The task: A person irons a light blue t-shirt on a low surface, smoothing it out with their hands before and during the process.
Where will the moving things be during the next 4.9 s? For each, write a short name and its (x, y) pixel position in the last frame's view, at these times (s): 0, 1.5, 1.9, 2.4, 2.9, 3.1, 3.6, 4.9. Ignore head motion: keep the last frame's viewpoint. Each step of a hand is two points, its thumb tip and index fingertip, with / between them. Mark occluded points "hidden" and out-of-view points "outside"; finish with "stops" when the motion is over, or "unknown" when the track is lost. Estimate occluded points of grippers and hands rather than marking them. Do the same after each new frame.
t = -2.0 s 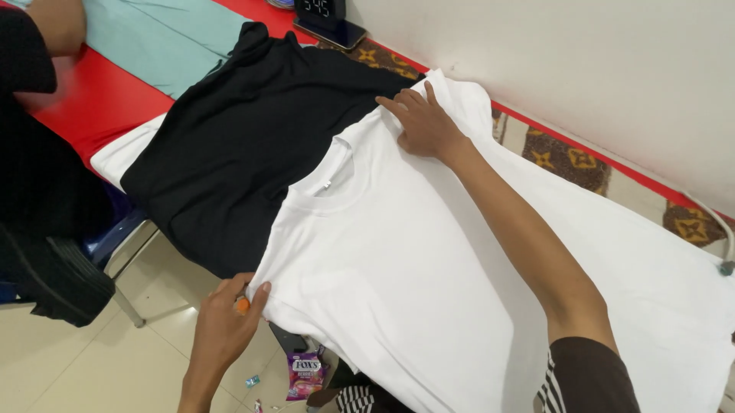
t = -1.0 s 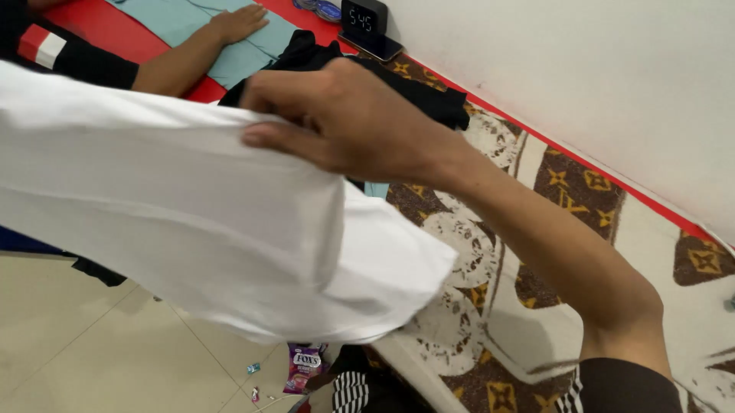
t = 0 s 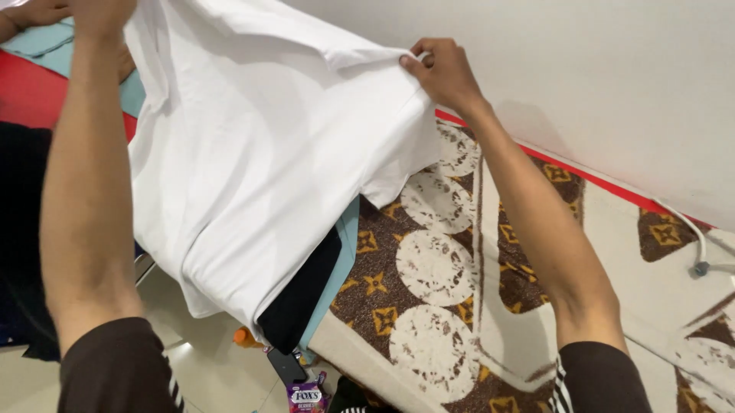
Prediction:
white t-shirt: (258, 149) (290, 165) stops
left hand: (166, 9)/outside (486, 152)/(464, 124) stops
right hand: (404, 62)/(407, 58) (541, 172)/(556, 156) (543, 174)/(556, 161) (546, 175)/(557, 162) (545, 174)/(557, 163) (547, 175)/(557, 163) (571, 152)/(563, 156) outside

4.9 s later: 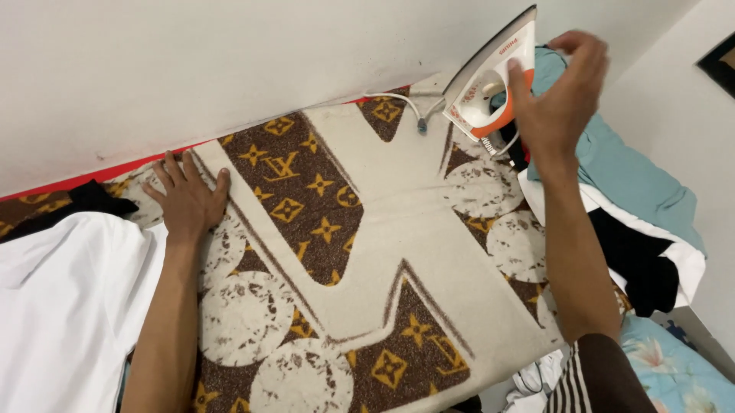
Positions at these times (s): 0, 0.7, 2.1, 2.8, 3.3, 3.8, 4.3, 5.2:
light blue t-shirt: (620, 172) (620, 172) (619, 172) (499, 234) (359, 258) (297, 249) (306, 238) (302, 237)
white and orange iron: (491, 83) (480, 67) stops
left hand: (224, 170)/(184, 152) (228, 170)/(188, 152) (227, 168)/(187, 150) (253, 180)/(234, 167) (287, 203)/(288, 197) (156, 197)/(141, 181) (185, 179)/(169, 173) (162, 144)/(141, 128)
right hand: (505, 76)/(538, 56) (492, 65)/(496, 61) (545, 119)/(560, 115) (387, 212)/(381, 216) (210, 374)/(203, 352) (371, 158)/(369, 141) (391, 133)/(388, 115) (375, 131)/(371, 118)

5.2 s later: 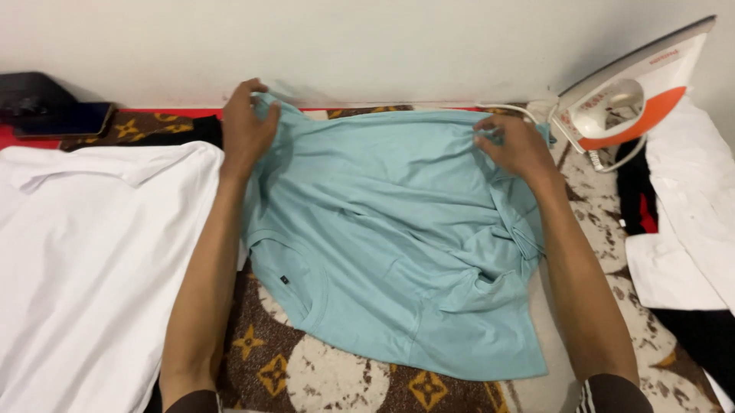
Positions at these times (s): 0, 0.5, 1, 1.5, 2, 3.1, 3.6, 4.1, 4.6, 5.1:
light blue t-shirt: (390, 235) (402, 236) (388, 221) (385, 230) (382, 229) (385, 239) (397, 236) (404, 280) (403, 271) (392, 267)
left hand: (277, 109)/(264, 90) (377, 212)/(379, 184) (429, 276)/(444, 240) (471, 369)/(483, 335) (465, 390)/(481, 346) (444, 392)/(446, 356) (333, 376)/(336, 382) outside (227, 271)/(216, 250) (249, 166)/(248, 164)
right hand: (479, 145)/(478, 131) (520, 185)/(505, 175) (527, 189)/(523, 160) (515, 182)/(519, 159) (514, 188)/(515, 160) (521, 264)/(536, 207) (612, 228)/(608, 197) (611, 301)/(619, 282) (582, 305)/(597, 265) (472, 146)/(486, 124)

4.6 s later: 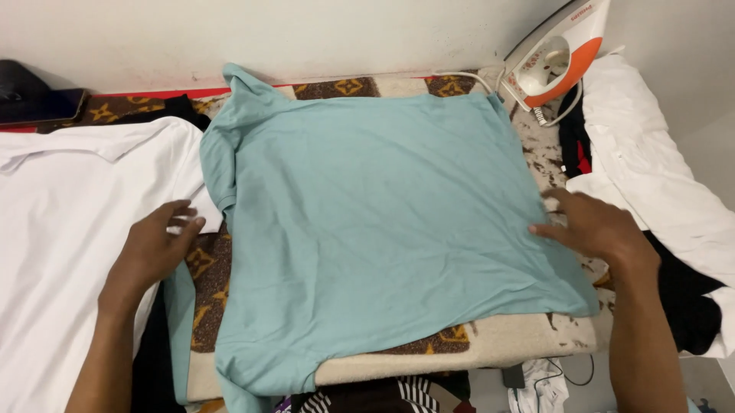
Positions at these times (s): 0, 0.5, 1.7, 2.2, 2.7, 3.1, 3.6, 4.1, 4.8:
light blue t-shirt: (373, 224) (364, 224) (359, 222) (359, 223) (363, 222) (359, 222) stops
left hand: (202, 225)/(190, 209) (218, 129)/(218, 129) (222, 94)/(214, 90) (226, 92)/(213, 82) (224, 93)/(213, 85) stops
right hand: (530, 235)/(542, 201) (431, 107)/(444, 89) (440, 84)/(445, 85) (450, 89)/(455, 88) (474, 91)/(478, 89) (461, 91)/(456, 88) stops

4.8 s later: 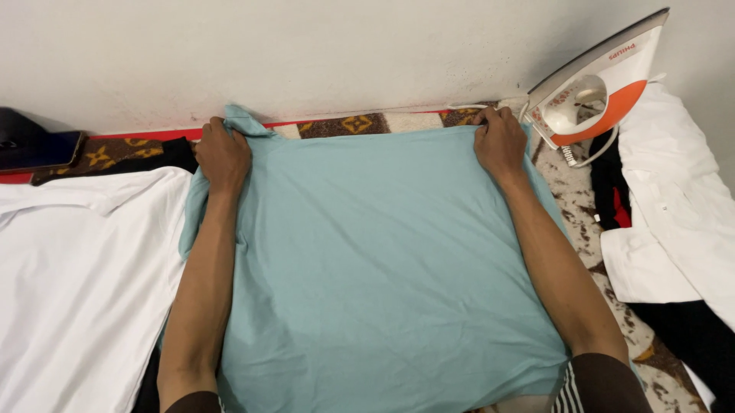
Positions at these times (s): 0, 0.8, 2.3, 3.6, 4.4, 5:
white and orange iron: (591, 89) (591, 89) (594, 91) (452, 177) (372, 158) (397, 150)
left hand: (233, 133)/(224, 128) (233, 134)/(223, 128) (235, 133)/(226, 129) (228, 133)/(219, 128) (260, 142)/(228, 109) (265, 142)/(232, 116)
right hand: (485, 128)/(480, 125) (485, 126)/(480, 124) (623, 72)/(645, 63) (420, 193)/(418, 170) (332, 153)/(348, 131) (355, 131)/(384, 117)

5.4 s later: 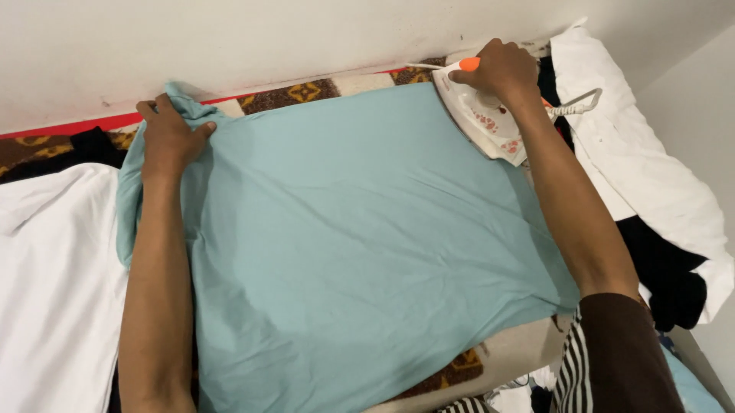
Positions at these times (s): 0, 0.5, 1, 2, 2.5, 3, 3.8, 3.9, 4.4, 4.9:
light blue t-shirt: (350, 235) (351, 234) (355, 229) (337, 237) (339, 236) (344, 244) (345, 245) (347, 243) (339, 250) (354, 244)
white and orange iron: (485, 111) (467, 111) (496, 125) (483, 218) (472, 152) (439, 138) (430, 129) (434, 109) (379, 125) (482, 114)
right hand: (450, 80)/(482, 71) (429, 90)/(457, 68) (469, 132)/(468, 102) (470, 248)/(453, 215) (441, 155)/(458, 130) (404, 119)/(438, 111) (394, 130)/(419, 100) (397, 93)/(426, 70) (341, 108)/(374, 91) (453, 80)/(493, 81)

